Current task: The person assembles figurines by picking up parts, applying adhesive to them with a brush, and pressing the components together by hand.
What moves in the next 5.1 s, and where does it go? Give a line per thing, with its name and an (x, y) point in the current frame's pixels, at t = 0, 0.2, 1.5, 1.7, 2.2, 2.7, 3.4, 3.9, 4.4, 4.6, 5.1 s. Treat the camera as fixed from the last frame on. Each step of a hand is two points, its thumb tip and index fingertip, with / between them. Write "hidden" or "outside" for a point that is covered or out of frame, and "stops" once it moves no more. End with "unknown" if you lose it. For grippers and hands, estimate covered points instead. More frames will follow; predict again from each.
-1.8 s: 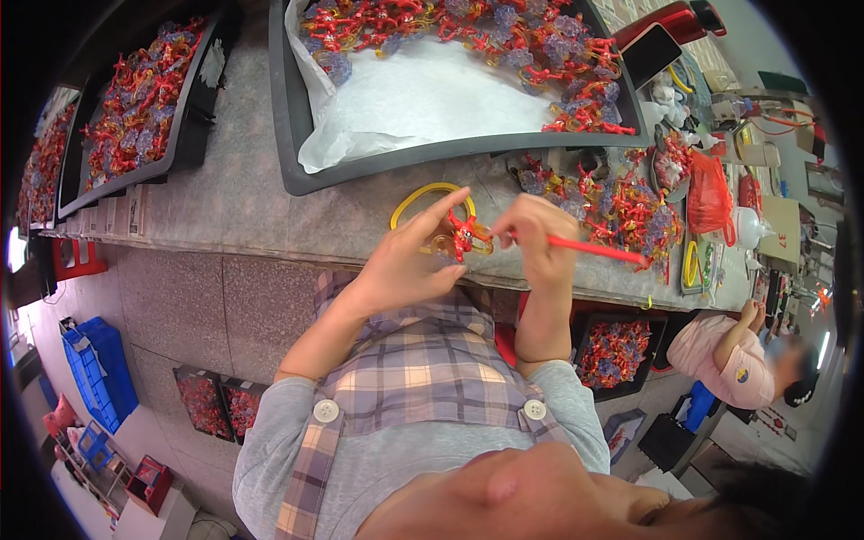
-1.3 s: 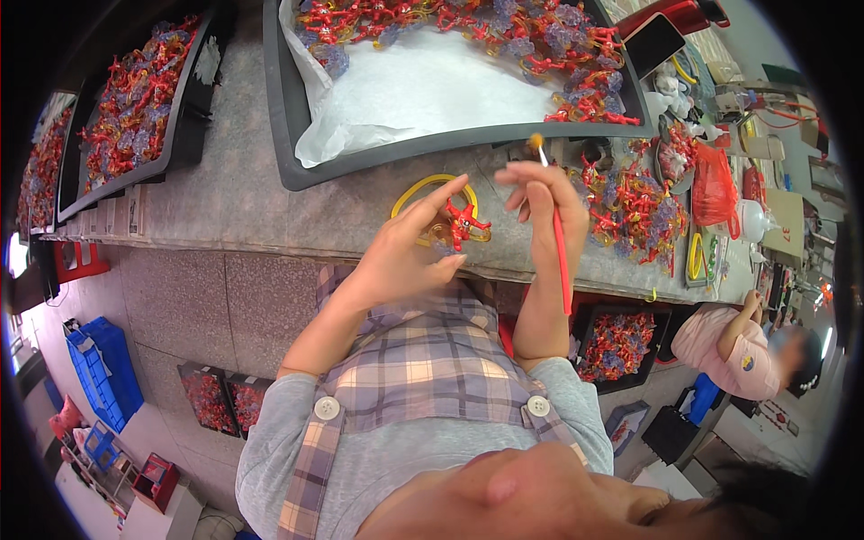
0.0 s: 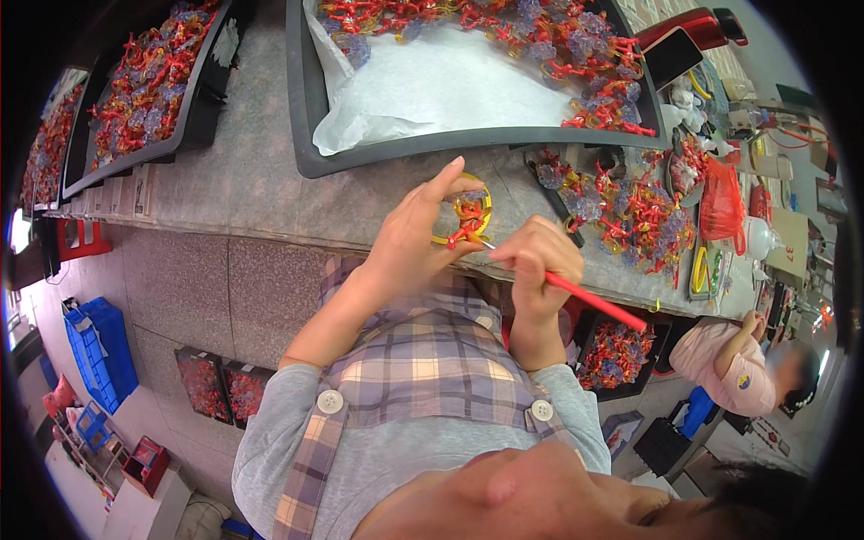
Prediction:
red-handled brush: (556, 279) (582, 259) (565, 251) (550, 244) (522, 239) (565, 79) (510, 242) (514, 254) (523, 252) (522, 253) (573, 257)
red figurine with purple base: (467, 220) (461, 219) (469, 221) (469, 221) (475, 220) (424, 209) hidden hidden hidden hidden hidden
left hand: (476, 246)/(464, 159) (475, 249)/(446, 151) (478, 257)/(455, 157) (479, 259)/(456, 156) (472, 242)/(475, 170) (415, 189)/(426, 174) (458, 236)/(472, 182) (465, 246)/(452, 162) (475, 261)/(453, 183) stops
right hand: (487, 240)/(490, 249) (527, 223)/(517, 237) (533, 208)/(522, 195) (519, 209)/(520, 194) (472, 225)/(502, 198) (565, 68)/(569, 61) (484, 224)/(486, 207) (473, 235)/(491, 213) (492, 230)/(495, 212) (493, 230)/(496, 213) (569, 254)/(513, 232)

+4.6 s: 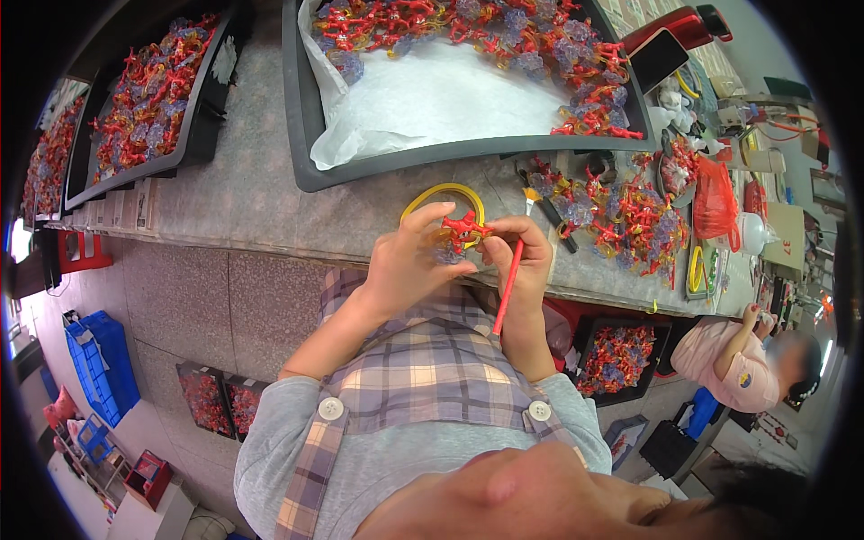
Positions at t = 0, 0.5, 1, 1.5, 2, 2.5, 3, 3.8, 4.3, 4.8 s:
red-handled brush: (516, 259) (564, 261) (521, 260) (530, 273) (513, 275) (525, 259) (515, 277) (532, 263) (545, 246) (529, 248)
left hand: (472, 269)/(446, 201) (468, 269)/(447, 195) (465, 262)/(453, 191) (459, 260)/(448, 186) (456, 256)/(451, 191) (465, 256)/(453, 194) (462, 263)/(460, 198) (466, 262)/(459, 203) (467, 259)/(461, 200) (469, 269)/(460, 205)
right hand: (487, 238)/(489, 222) (560, 257)/(505, 239) (475, 240)/(481, 224) (502, 244)/(505, 217) (476, 243)/(479, 238) (482, 234)/(483, 235) (472, 242)/(479, 240) (491, 229)/(495, 232) (497, 227)/(492, 236) (496, 213)/(491, 200)

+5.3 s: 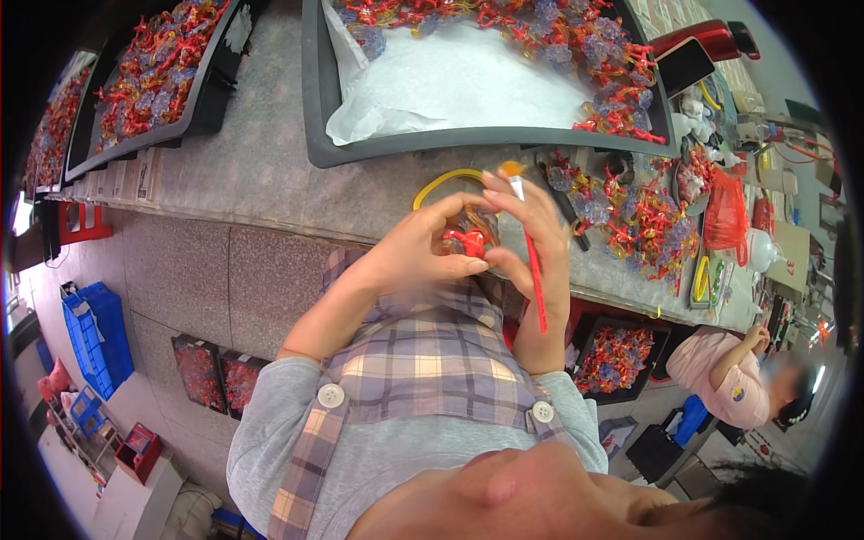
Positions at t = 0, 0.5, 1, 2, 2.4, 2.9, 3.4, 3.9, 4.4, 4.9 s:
red-handled brush: (532, 248) (520, 258) (533, 262) (565, 216) (543, 267) (525, 270) (513, 268) (513, 266) (515, 266) (520, 265)
black utility knife: (566, 209) (566, 209) (566, 209) (563, 196) (524, 238) (506, 234) (530, 250) (553, 265) (574, 281) (578, 285)
left hand: (482, 261)/(486, 198) (457, 229)/(493, 224) (473, 237)/(492, 218) (458, 212)/(472, 208) (472, 225)/(482, 216) (473, 234)/(476, 217) (481, 235)/(487, 211) (480, 232)/(482, 209) stops
right hand: (481, 249)/(489, 199) (458, 273)/(488, 219) (484, 247)/(512, 215) (560, 200)/(564, 182) (512, 234)/(516, 197) (497, 233)/(508, 185) (491, 230)/(507, 184) (499, 227)/(503, 182) stops

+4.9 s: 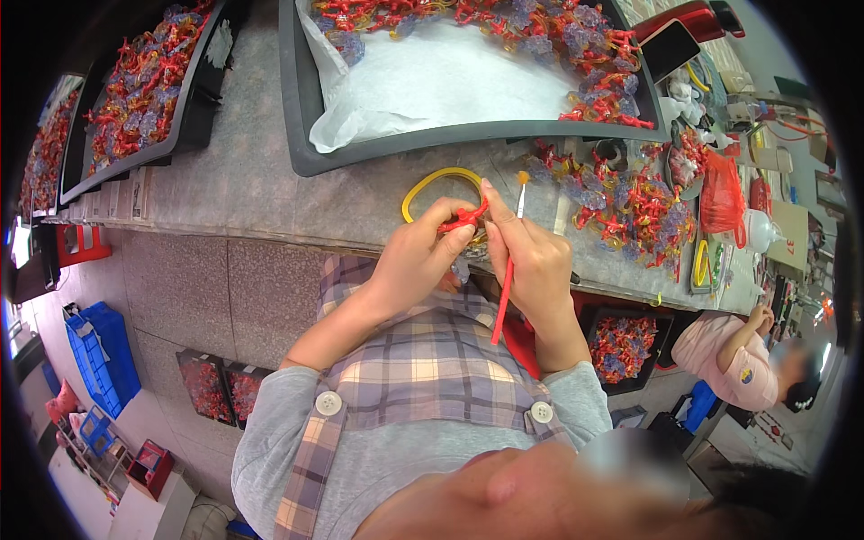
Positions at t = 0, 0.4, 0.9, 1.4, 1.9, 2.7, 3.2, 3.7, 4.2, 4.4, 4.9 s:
red-handled brush: (512, 261) (541, 248) (553, 260) (531, 273) (528, 275) (525, 273) (528, 271) (537, 245) (567, 240) (567, 217) (610, 258)
red figurine with purple base: hidden hidden hidden hidden hidden hidden (410, 265) (414, 256) (439, 257) (437, 257) (185, 149)
red figurine with purple base: (466, 234) (472, 240) (460, 222) (463, 236) (462, 237) (463, 237) (465, 235) (450, 208) (454, 208) (454, 209) (154, 81)
black utility knife: (572, 277) (553, 269) (527, 259) (500, 249) (542, 248) (542, 250) (540, 250) (520, 191) (537, 206) stops
left hand: (468, 228)/(469, 210) (466, 233)/(475, 213) (467, 241)/(468, 176) (463, 235)/(476, 193) (464, 235)/(476, 199) (465, 232)/(478, 204) (465, 226)/(478, 199) (449, 210)/(456, 180) (459, 212)/(455, 178) (457, 213)/(452, 176) (149, 91)/(136, 72)
right hand: (494, 226)/(488, 184) (487, 230)/(494, 209) (519, 232)/(502, 203) (492, 254)/(478, 208) (492, 257)/(473, 215) (492, 253)/(474, 211) (492, 249)/(478, 207) (514, 196)/(518, 168) (500, 196)/(496, 218) (506, 179)/(501, 205) (610, 229)/(573, 214)

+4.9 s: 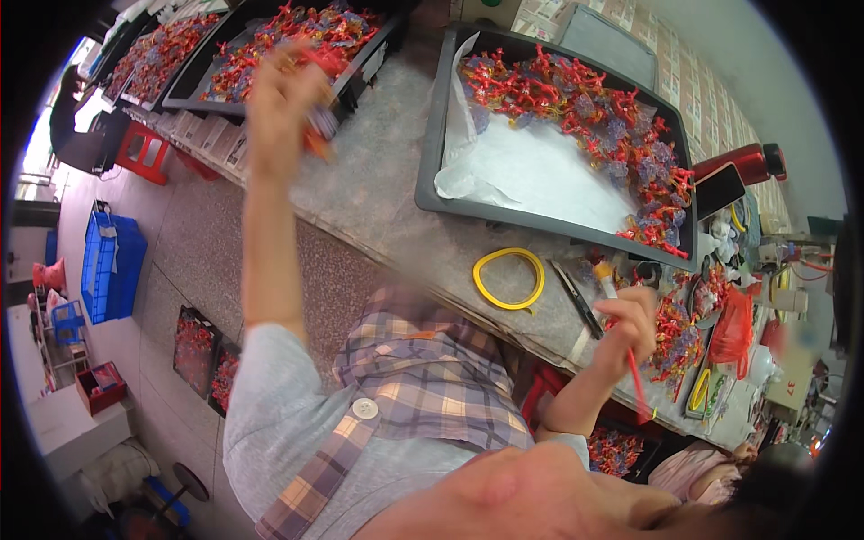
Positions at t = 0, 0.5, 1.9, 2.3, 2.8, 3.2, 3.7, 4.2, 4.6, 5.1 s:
red-handled brush: (628, 344) hidden (608, 333) (564, 332) (564, 335) (560, 338) (563, 335) (544, 340) (523, 325) (519, 330)
red figurine with purple base: hidden hidden (519, 250) (522, 293) (519, 301) (514, 302) (513, 302) (543, 262) (518, 248) (523, 250)
left hand: (315, 67)/(305, 43) (348, 10)/outside (492, 276)/(501, 266) (493, 313)/(511, 310) (505, 327)/(516, 259) (512, 323)/(519, 271) (502, 329)/(514, 272) (533, 287)/(545, 241) (515, 274)/(517, 225) (525, 278)/(515, 228)
right hand: (633, 319)/(606, 305) (643, 519)/(623, 479) (620, 330)/(584, 314) (539, 309)/(545, 291) (540, 313)/(542, 301) (530, 320)/(536, 307) (549, 317)/(542, 305) (532, 316)/(540, 309) (521, 303)/(524, 299) (520, 311)/(527, 311)

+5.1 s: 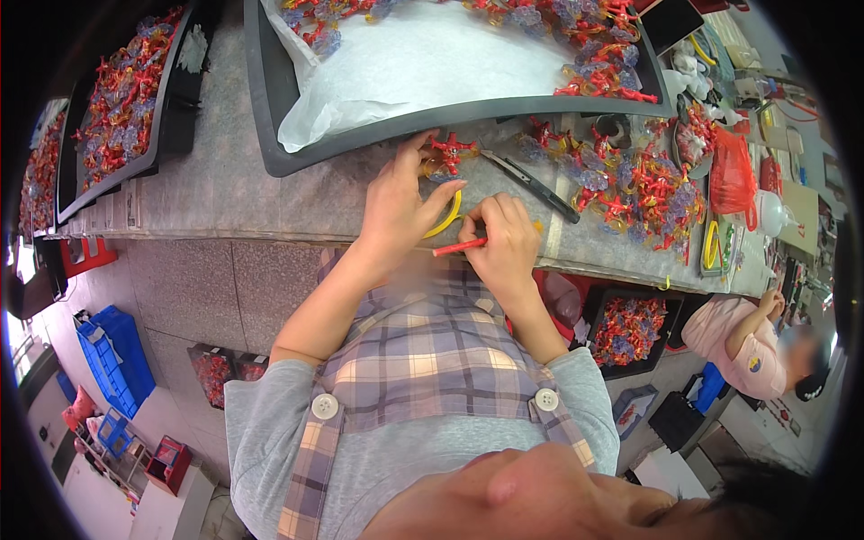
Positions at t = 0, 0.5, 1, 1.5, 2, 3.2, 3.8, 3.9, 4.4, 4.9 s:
red-handled brush: (478, 243) (577, 236) (576, 241) (549, 244) (563, 252) (540, 243) (538, 232) (536, 242) (523, 247) hidden
red figurine with purple base: (447, 154) (471, 188) (475, 211) (474, 210) (476, 211) (478, 206) (475, 204) (478, 204) (469, 207) (640, 178)
small yellow tape piece: (537, 227) (533, 184) (525, 202) (502, 208) (511, 212) (494, 204) hidden hidden hidden hidden
left hand: (462, 184)/(428, 133) (470, 225)/(458, 150) (469, 251)/(468, 169) (476, 251)/(473, 174) (477, 247)/(470, 175) (488, 242)/(467, 174) (486, 242)/(463, 175) (487, 243)/(466, 176) (475, 243)/(466, 176) (440, 210)/(447, 164)
right hand: (472, 220)/(480, 220) (553, 197)/(541, 180) (555, 214)/(529, 196) (517, 214)/(505, 204) (534, 219)/(515, 205) (494, 214)/(501, 200) (491, 205)/(507, 183) (492, 205)/(509, 185) (492, 211)/(495, 197) (636, 157)/(645, 146)

